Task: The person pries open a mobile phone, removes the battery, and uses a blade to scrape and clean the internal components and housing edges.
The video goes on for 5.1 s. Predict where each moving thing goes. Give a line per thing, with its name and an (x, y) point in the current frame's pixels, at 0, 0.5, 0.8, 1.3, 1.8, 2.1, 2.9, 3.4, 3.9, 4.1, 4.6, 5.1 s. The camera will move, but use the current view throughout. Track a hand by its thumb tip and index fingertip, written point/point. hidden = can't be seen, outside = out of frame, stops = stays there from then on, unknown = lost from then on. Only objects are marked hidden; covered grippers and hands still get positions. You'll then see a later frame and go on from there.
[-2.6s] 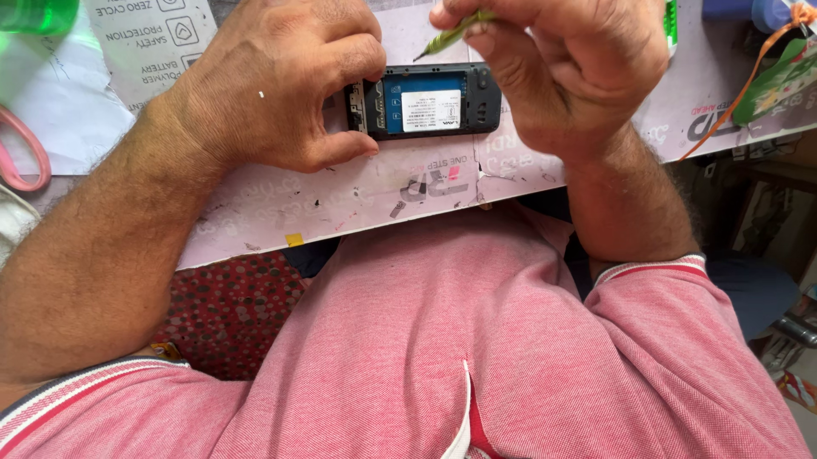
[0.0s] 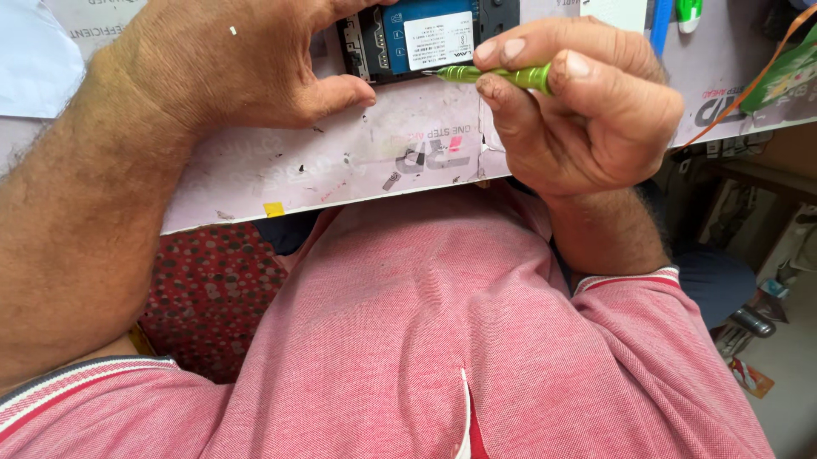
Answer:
black mobile phone with open back: (430, 33) (432, 33) (434, 34) (436, 34) (423, 43) (418, 36) (411, 32) stops
green precision screwdriver: (498, 77) (486, 71) (482, 75) (455, 100) (459, 119) (452, 114) (436, 102) (445, 97) (441, 105) (440, 105) (439, 105) (450, 94)
right hand: (485, 85)/(575, 58) (470, 79)/(548, 56) (469, 84)/(543, 61) (430, 126)/(487, 102) (433, 146)/(492, 123) (432, 156)/(495, 106) (430, 94)/(469, 74) (428, 121)/(484, 78) (425, 106)/(475, 82) (420, 120)/(475, 81) (429, 100)/(469, 75) (420, 100)/(445, 62)

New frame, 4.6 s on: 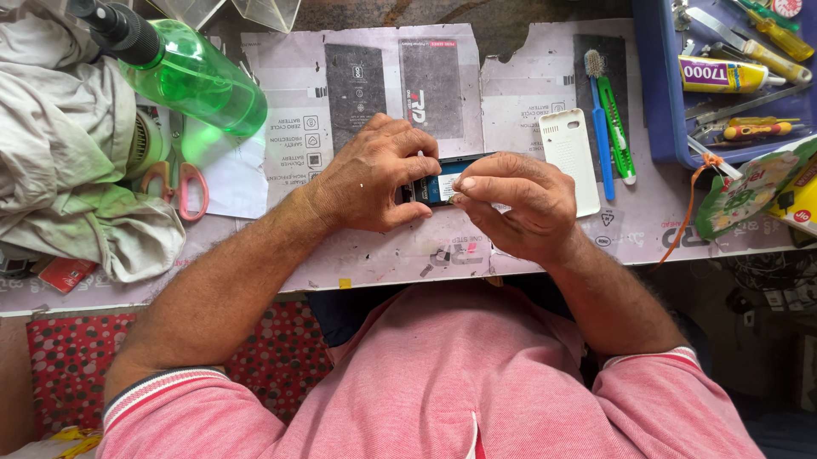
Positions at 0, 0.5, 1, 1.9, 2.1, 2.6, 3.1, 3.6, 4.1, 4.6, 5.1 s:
right hand: (452, 198)/(465, 182) (448, 200)/(456, 178) (467, 205)/(486, 182) (462, 209)/(475, 189) (468, 197)/(476, 182) (464, 198)/(472, 191) (461, 215)/(472, 195) (466, 200)/(470, 188) (466, 203)/(473, 193) (464, 200)/(468, 195) (465, 199)/(466, 190)

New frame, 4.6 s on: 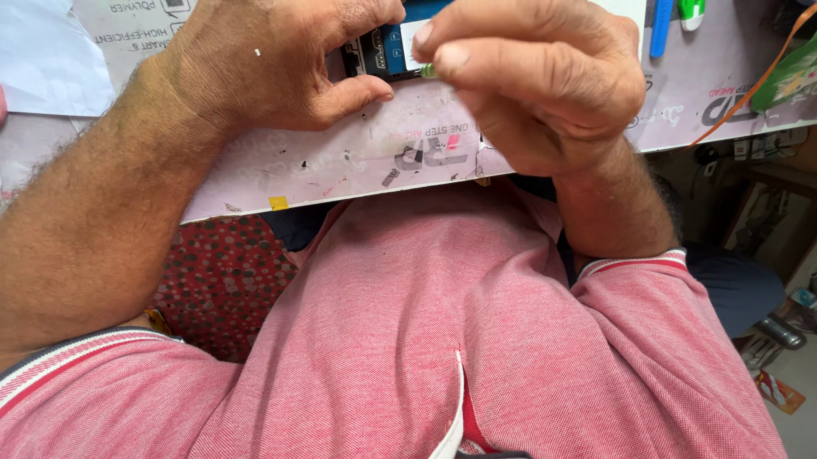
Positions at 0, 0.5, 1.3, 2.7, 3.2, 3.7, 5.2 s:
black mobile phone with open back: (411, 36) (409, 36) (427, 40) outside (405, 20) (398, 47) (389, 54)
green precision screwdriver: (430, 71) (431, 76) (538, 29) hidden hidden hidden outside
left hand: (380, 96)/(390, 16) (379, 95)/(392, 13) (385, 92)/(396, 15) (400, 54)/outside unknown
right hand: (433, 72)/(443, 63) (435, 71)/(440, 53) (563, 33)/outside unknown

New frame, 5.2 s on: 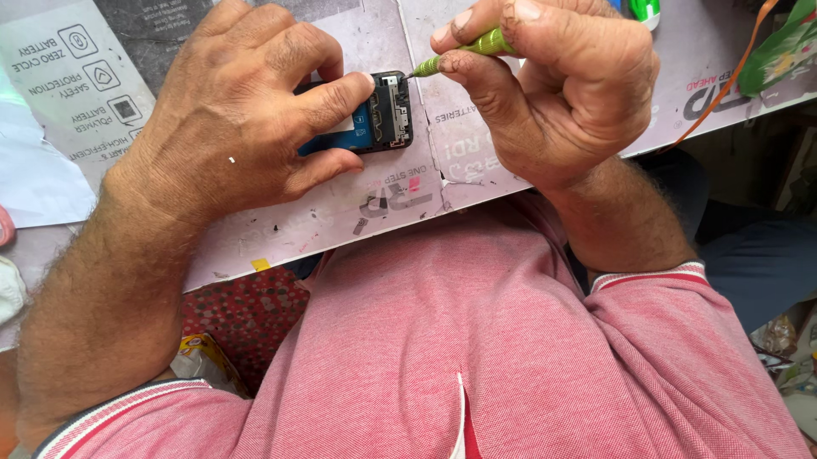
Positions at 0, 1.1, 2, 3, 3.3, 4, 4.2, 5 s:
black mobile phone with open back: (338, 117) (335, 129) (334, 138) (324, 140) stops
green precision screwdriver: (466, 51) (410, 96) (390, 123) (374, 109) (373, 116) (381, 109) stops
left hand: (347, 168)/(364, 90) (347, 174)/(359, 102) (348, 175)/(348, 95) (355, 181)/(345, 103) (354, 181)/(346, 101) (357, 179)/(350, 99) stops
right hand: (450, 68)/(514, 18) (402, 112)/(435, 78) (379, 142)/(402, 102) (381, 99)/(393, 76) (375, 115)/(386, 89) (386, 108)/(388, 84) (387, 117)/(397, 91) (393, 109)/(402, 79)

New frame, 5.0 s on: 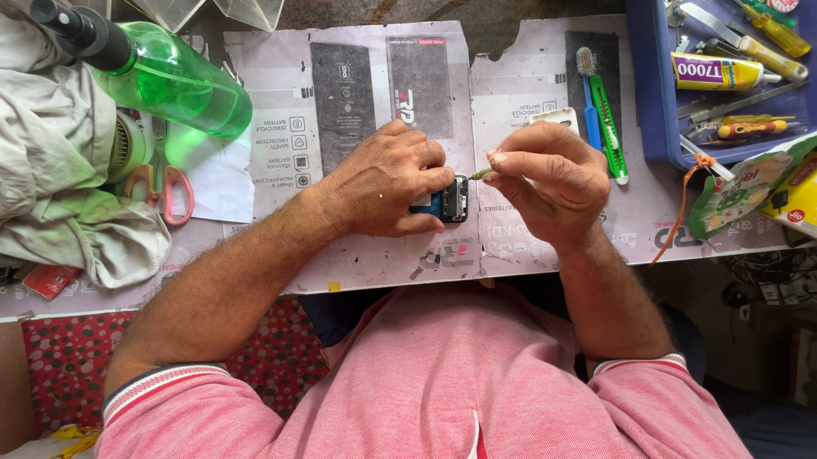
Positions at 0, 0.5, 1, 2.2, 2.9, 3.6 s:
black mobile phone with open back: (428, 201) (429, 201) (431, 203) (446, 197) stops

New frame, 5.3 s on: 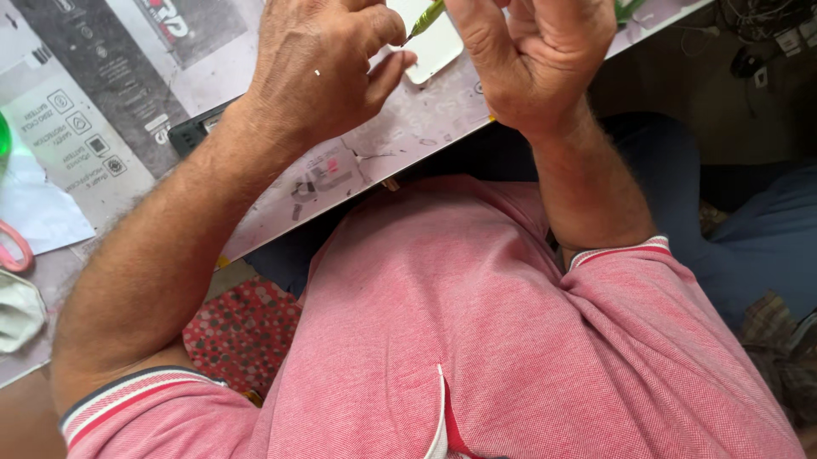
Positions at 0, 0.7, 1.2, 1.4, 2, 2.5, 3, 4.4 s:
black mobile phone with open back: (211, 124) (211, 124) (193, 139) (187, 141) (176, 144) stops
green precision screwdriver: (430, 15) (396, 54) (313, 84) (320, 84) (308, 85) (277, 116) (313, 100) (272, 116)
left hand: (404, 61)/(385, 51) (279, 165)/(275, 100) (271, 146)/(259, 100) stops
right hand: outside (426, 28)/(466, 11) (320, 81)/(344, 42) (322, 76)/(338, 43) (307, 94)/(309, 59) (284, 132)/(290, 107) (326, 99)/(335, 66) (291, 120)/(278, 100)

